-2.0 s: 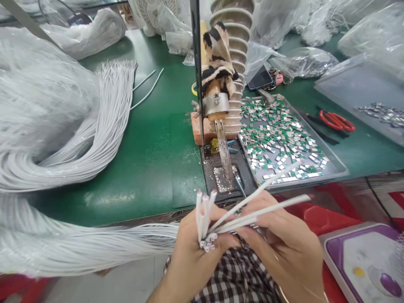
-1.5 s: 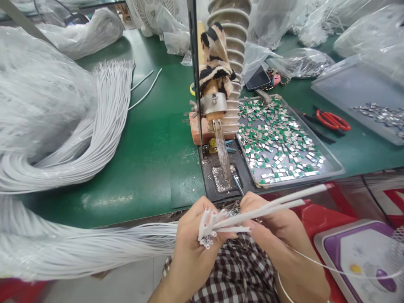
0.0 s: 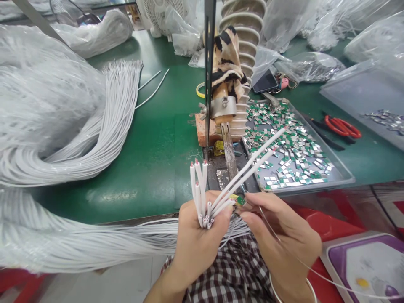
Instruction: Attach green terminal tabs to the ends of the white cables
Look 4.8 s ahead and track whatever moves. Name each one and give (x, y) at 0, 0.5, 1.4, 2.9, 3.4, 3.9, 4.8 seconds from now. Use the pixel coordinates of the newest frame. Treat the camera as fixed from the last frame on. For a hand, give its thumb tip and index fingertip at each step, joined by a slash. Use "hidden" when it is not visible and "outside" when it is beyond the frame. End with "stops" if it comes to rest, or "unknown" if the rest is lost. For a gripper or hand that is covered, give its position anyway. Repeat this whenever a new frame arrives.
bunch of white cable ends: (205, 209) (205, 200) (209, 203) (224, 236) (212, 252) (222, 231) (215, 222)
thin solder wire: (300, 261) (300, 247) (303, 229) hidden hidden (310, 268) (308, 261)
green terminal tab: (241, 200) (238, 190) (237, 196) hidden hidden hidden hidden
left hand: (228, 204)/(237, 215) (224, 196)/(230, 212) (226, 201)/(231, 213) (229, 224)/(249, 225) (230, 238)/(246, 215) (238, 228)/(244, 239) (234, 219)/(238, 235)
right hand: (246, 208)/(249, 198) (249, 206)/(241, 197) (252, 196)/(243, 189) (254, 235)/(251, 225) unknown

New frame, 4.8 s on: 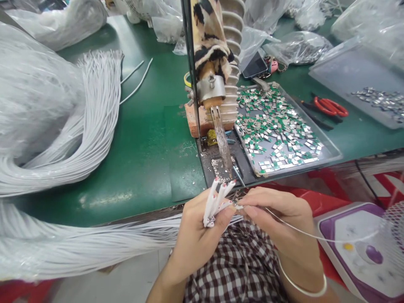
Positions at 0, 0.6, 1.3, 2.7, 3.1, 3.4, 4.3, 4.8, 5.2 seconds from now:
bunch of white cable ends: (213, 209) (166, 212) (166, 228) (185, 248) (178, 240) (249, 301) (197, 286) (174, 247) (191, 248)
thin solder wire: (303, 233) (292, 223) (310, 116) (294, 86) (305, 246) hidden (331, 301) (302, 273) (334, 252)
long bundle of white cables: (88, 250) (89, 249) (79, 250) (74, 251) (75, 260) stops
left hand: (232, 204)/(236, 219) (200, 206)/(206, 209) (209, 225)/(212, 228) (206, 226)/(212, 235) (200, 225)/(207, 237) outside (224, 252)/(230, 262) (193, 225)/(203, 231) (218, 227)/(227, 241)
right hand: (242, 204)/(239, 209) (236, 197)/(233, 201) (222, 198)/(222, 193) (217, 199)/(219, 197) (249, 219)/(246, 224) (293, 301)/outside (244, 261)/(242, 269) (237, 245)/(237, 258) (274, 241)/(269, 228)

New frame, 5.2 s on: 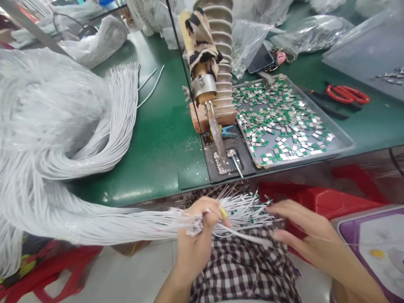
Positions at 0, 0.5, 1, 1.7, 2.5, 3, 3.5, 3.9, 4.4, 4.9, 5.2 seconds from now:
bunch of white cable ends: (191, 223) (223, 208) (211, 198) (197, 187) (203, 182) (202, 180) (200, 176) (197, 176) (209, 177) (198, 172) (196, 171)
thin solder wire: (335, 242) (321, 217) (296, 209) (339, 132) (292, 206) (292, 202) (285, 192) (281, 194) (290, 184) (284, 188) (281, 198)
green terminal tab: hidden hidden hidden hidden (233, 171) (234, 170) (230, 164) (229, 164) (233, 170) (228, 164) (226, 161)
left hand: (214, 208)/(223, 221) (239, 209)/(240, 209) (228, 194)/(227, 207) (217, 182)/(220, 188) (224, 178)/(231, 186) (222, 176)/(229, 186) (218, 170)/(226, 178) (218, 170)/(225, 178) (224, 176)/(228, 186) (222, 171)/(221, 180) (221, 168)/(220, 175)
right hand: (273, 229)/(269, 217) (245, 204)/(245, 209) (234, 194)/(230, 197) (257, 135)/(255, 137) (238, 176)/(237, 174) (249, 180)/(244, 161) (239, 175)/(230, 161) (237, 175)/(228, 167) (238, 169)/(230, 169) (245, 173)/(243, 162) (239, 170)/(231, 166)

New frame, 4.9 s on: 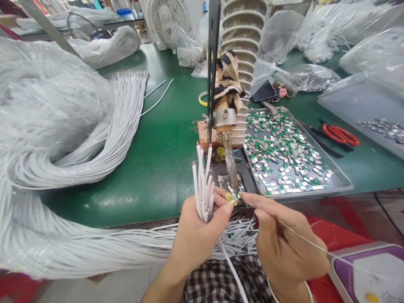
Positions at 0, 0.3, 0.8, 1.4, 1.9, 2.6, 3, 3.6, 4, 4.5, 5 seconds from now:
bunch of white cable ends: (204, 200) (203, 200) (204, 205) (203, 201) (205, 207) (221, 241) (212, 239) (212, 232) (201, 220) (207, 217) (209, 211)
thin solder wire: (303, 238) (301, 252) (303, 237) (295, 252) (301, 250) outside (306, 298) (304, 274) (350, 256) (324, 221) (311, 247)
left hand: (230, 202)/(229, 214) (229, 199)/(229, 209) (230, 210)/(231, 218) (228, 200)/(230, 211) (231, 209)/(232, 219) (238, 247)/(244, 226) (241, 241)/(239, 250) (236, 233)/(237, 251) (234, 227)/(240, 231) (228, 215)/(233, 221) (227, 207)/(236, 218)
right hand: (255, 209)/(257, 200) (249, 205)/(244, 203) (257, 209)/(247, 197) (248, 209)/(243, 200) (254, 211)/(247, 199) (232, 243)/(226, 242) (242, 238)/(241, 240) (246, 231)/(241, 235) (262, 192)/(259, 199) (262, 177)/(256, 176) (250, 199)/(248, 200)

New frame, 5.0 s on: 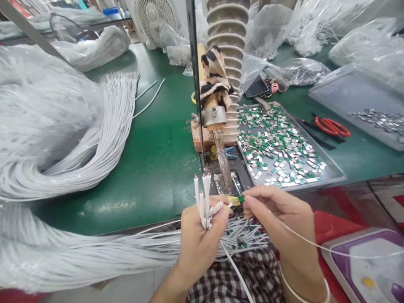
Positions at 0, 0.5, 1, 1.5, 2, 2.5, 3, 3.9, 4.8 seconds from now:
bunch of white cable ends: (206, 210) (203, 211) (200, 205) (197, 207) (206, 205) (198, 200) (204, 207) (212, 237) (209, 227)
thin solder wire: (306, 240) (295, 254) (295, 242) (295, 240) (304, 213) (293, 243) (299, 245) (298, 280) (299, 264)
green terminal tab: (241, 199) (236, 200) (235, 198) (233, 198) (235, 197) (231, 193) (236, 202) hidden hidden
left hand: (223, 206)/(232, 216) (223, 205)/(232, 215) (221, 201)/(227, 213) (219, 203)/(226, 217) (226, 206)/(228, 220) (221, 199)/(224, 213) (228, 210)/(232, 221) (236, 237)/(234, 242) (234, 223)/(233, 241)
right hand: (246, 197)/(244, 197) (239, 206)/(239, 204) (248, 210)/(245, 199) (249, 216)/(241, 205) (247, 198)/(242, 192) (242, 203)/(237, 200) (245, 203)/(240, 197) (239, 231)/(236, 235) (240, 226)/(233, 229)

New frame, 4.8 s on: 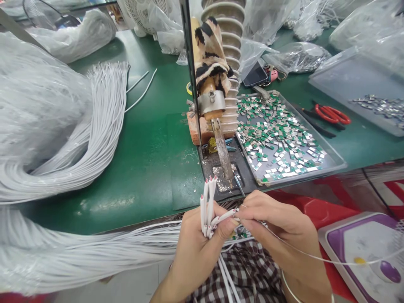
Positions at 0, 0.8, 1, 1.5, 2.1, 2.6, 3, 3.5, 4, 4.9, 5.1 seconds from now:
bunch of white cable ends: (209, 221) (196, 213) (199, 211) (201, 207) (197, 197) (204, 204) (200, 196) (196, 197) (211, 209) (214, 229) (216, 223)
thin solder wire: (303, 253) (328, 203) (319, 211) (305, 241) (298, 232) (309, 199) (302, 221) (298, 227) (307, 229) (311, 264) (315, 258)
green terminal tab: hidden hidden (247, 187) (236, 197) (234, 187) (238, 199) (231, 188) (229, 187) (232, 195) hidden hidden
left hand: (234, 216)/(234, 233) (217, 208)/(220, 211) (221, 204)/(230, 214) (223, 200)/(235, 214) (220, 190)/(228, 205) (224, 198)/(231, 210) (223, 194)/(227, 209) (222, 193)/(223, 210) (225, 207)/(235, 218) (235, 226)/(241, 238) (234, 222)/(238, 242)
right hand: (241, 218)/(234, 222) (262, 160)/(264, 164) (251, 180)/(252, 182) (243, 197)/(239, 197) (246, 194)/(239, 190) (249, 193)/(240, 200) (248, 196)/(245, 193) (241, 199)/(239, 197) (244, 199)/(241, 197) (248, 227)/(249, 229) (251, 223)/(247, 223)

